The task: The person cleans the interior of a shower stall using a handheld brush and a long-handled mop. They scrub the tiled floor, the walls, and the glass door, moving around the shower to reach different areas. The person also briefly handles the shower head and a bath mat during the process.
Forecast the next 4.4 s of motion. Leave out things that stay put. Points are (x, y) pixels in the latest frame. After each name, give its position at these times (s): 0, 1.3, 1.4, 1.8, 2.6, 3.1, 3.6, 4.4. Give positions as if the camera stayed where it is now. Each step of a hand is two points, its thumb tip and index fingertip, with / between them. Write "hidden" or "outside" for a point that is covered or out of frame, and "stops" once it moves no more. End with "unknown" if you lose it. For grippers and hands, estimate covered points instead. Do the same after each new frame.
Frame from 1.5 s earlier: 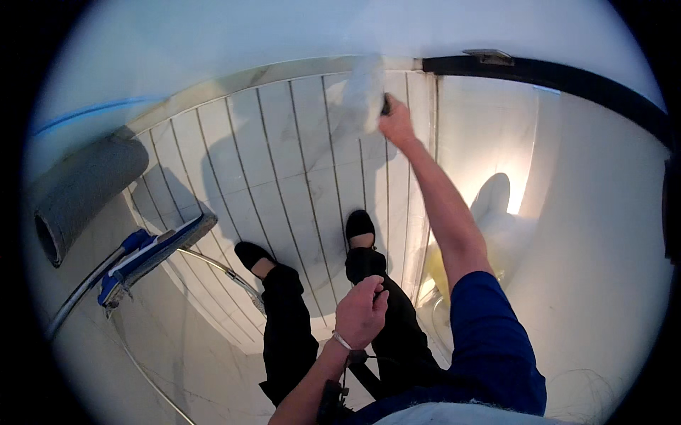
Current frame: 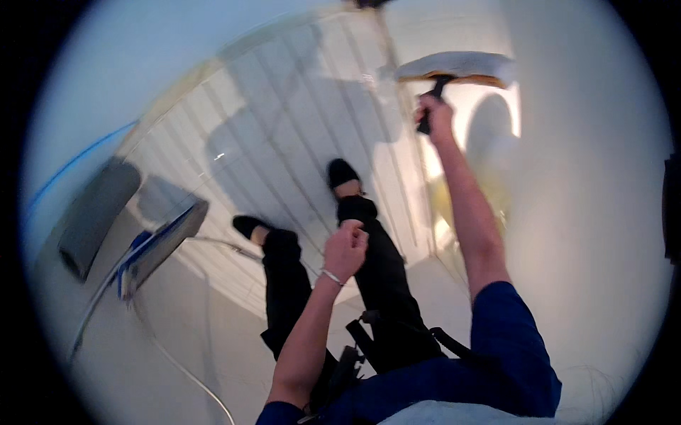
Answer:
handheld window scrubber with white and yellow pad: (449, 74) (185, 297) (387, 294) (485, 332) (486, 300) (457, 329) (481, 321) hidden
right hand: (430, 111)/(432, 119) (273, 356)/(288, 334) (388, 336)/(409, 311) (450, 349)/(450, 351) (457, 323)/(454, 324) (466, 324)/(462, 321) (485, 315)/(472, 305) unknown

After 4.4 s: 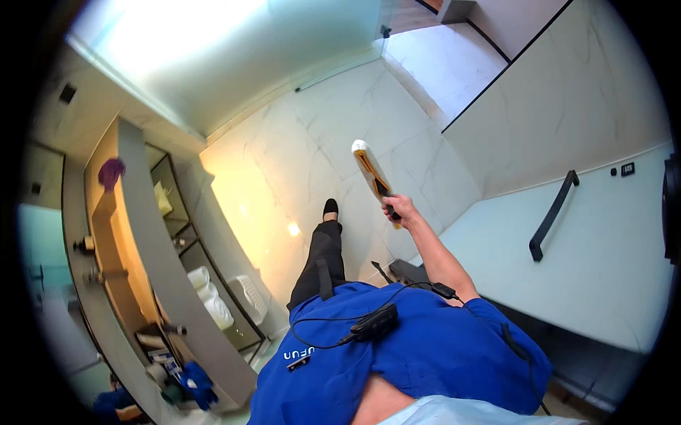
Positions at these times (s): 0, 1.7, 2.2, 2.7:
handheld window scrubber with white and yellow pad: (373, 178) (505, 109) (496, 147) (482, 154)
left hand: (277, 350)/(280, 353) (403, 18)/(401, 22) (367, 21)/(361, 23) (357, 13)/(357, 14)
right hand: (385, 200)/(386, 203) (493, 104)/(491, 107) (488, 137)/(485, 140) (469, 137)/(467, 144)

